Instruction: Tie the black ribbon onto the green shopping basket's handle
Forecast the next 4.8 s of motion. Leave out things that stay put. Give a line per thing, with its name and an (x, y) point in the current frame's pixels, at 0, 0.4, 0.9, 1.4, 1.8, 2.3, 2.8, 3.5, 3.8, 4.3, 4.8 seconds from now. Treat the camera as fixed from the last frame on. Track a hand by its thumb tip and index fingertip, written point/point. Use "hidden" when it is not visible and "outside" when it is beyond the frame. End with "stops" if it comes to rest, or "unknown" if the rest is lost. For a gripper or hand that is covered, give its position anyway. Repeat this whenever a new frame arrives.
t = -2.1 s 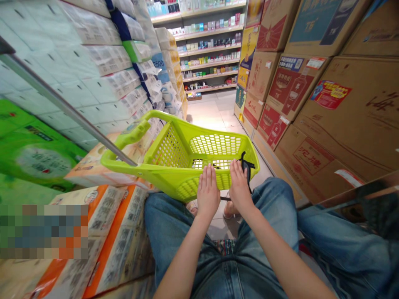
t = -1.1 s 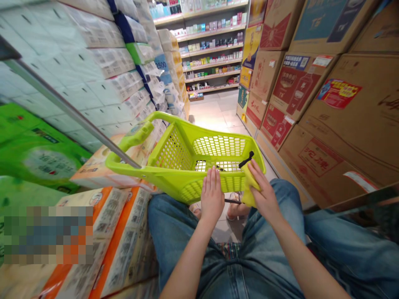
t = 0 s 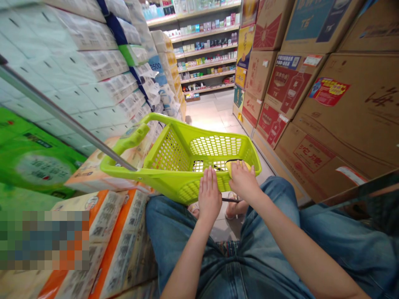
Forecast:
yellow cloth with black trim: (237, 168) (236, 167) (239, 168) (245, 171) (223, 171) (255, 170) (223, 172) (223, 172) (243, 171) (222, 172) (255, 170)
right hand: (233, 177)/(231, 165) (240, 179)/(232, 162) (242, 185)/(236, 163) (250, 186)/(244, 165) (231, 186)/(223, 166) (259, 188)/(255, 165) (230, 188)/(219, 168) (231, 188)/(221, 167) (251, 189)/(241, 166) (229, 187)/(220, 167) (259, 188)/(252, 165)

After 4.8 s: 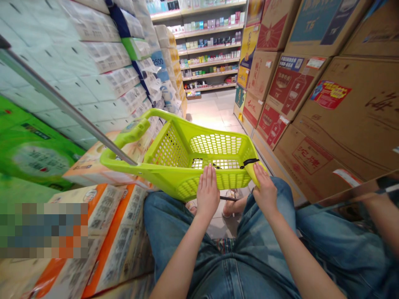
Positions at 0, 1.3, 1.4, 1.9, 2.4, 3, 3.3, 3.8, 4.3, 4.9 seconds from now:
yellow cloth with black trim: (254, 169) (221, 170) (225, 170) (243, 169) (243, 170) (221, 170) (239, 170) (227, 170) (250, 170) (221, 170)
right hand: (257, 187)/(251, 164) (226, 186)/(217, 166) (231, 187)/(221, 166) (244, 186)/(239, 164) (250, 187)/(241, 165) (227, 185)/(217, 166) (247, 187)/(237, 165) (233, 186)/(225, 165) (256, 187)/(248, 165) (228, 185)/(218, 166)

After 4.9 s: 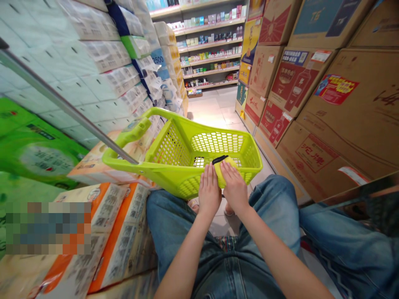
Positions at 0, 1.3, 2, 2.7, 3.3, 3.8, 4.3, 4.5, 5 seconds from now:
yellow cloth with black trim: (223, 168) (242, 167) (223, 168) (248, 167) (254, 168) (222, 168) (257, 168) (251, 168) (237, 168)
right hand: (229, 183)/(219, 164) (251, 185)/(241, 163) (228, 184)/(219, 164) (251, 186)/(245, 162) (261, 187)/(252, 163) (229, 185)/(219, 165) (264, 185)/(256, 163) (253, 184)/(247, 162) (247, 185)/(235, 165)

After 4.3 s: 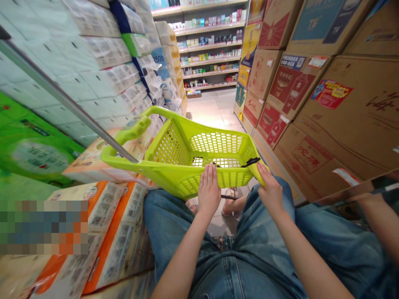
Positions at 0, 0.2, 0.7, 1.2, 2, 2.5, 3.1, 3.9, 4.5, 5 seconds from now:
green shopping basket cart: (190, 153) (191, 153) (192, 153) (192, 153) (205, 144) (207, 137) (201, 142) (203, 142) (201, 141) (199, 142)
yellow cloth with black trim: (256, 169) (250, 168) (237, 168) (259, 171) (253, 170) (211, 169) (227, 170) (234, 167) (233, 167) (204, 178)
left hand: (215, 186)/(215, 166) (215, 186)/(214, 166) (215, 186)/(215, 166) (216, 186)/(215, 167) (218, 159)/(216, 153) (204, 155)/(205, 150) (182, 161)/(186, 152) (189, 169)/(187, 151) (191, 167)/(188, 153) (197, 190)/(192, 174)
right hand: (263, 186)/(256, 164) (252, 185)/(247, 162) (246, 185)/(235, 165) (267, 181)/(256, 167) (258, 178)/(252, 168) (217, 179)/(209, 165) (238, 179)/(225, 166) (241, 175)/(232, 163) (242, 174)/(232, 163) (215, 190)/(203, 174)

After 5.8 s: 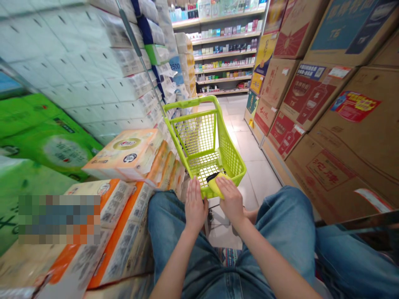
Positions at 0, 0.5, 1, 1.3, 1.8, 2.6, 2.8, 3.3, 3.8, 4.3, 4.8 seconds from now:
yellow cloth with black trim: (216, 184) (238, 173) (205, 186) (234, 176) (203, 187) (204, 188) (218, 183) (212, 185) (240, 172) (204, 187) (232, 176)
right hand: (226, 195)/(214, 179) (246, 185)/(235, 171) (214, 197)/(201, 183) (244, 188)/(232, 173) (212, 200)/(200, 185) (215, 202)/(202, 186) (232, 197)/(218, 181) (223, 198)/(211, 182) (248, 186)/(239, 169) (216, 199)/(202, 184) (239, 191)/(229, 172)

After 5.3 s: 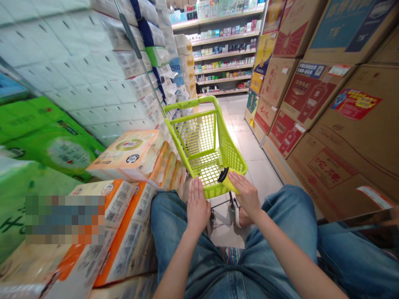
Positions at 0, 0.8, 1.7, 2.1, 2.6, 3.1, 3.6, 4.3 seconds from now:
yellow cloth with black trim: (228, 179) (224, 181) (234, 176) (210, 184) (240, 172) (205, 186) (238, 173) (238, 175)
right hand: (240, 191)/(227, 174) (238, 194)/(224, 177) (246, 188)/(233, 172) (223, 197)/(210, 180) (249, 184)/(237, 168) (217, 200)/(203, 183) (246, 186)/(236, 169) (247, 187)/(235, 172)

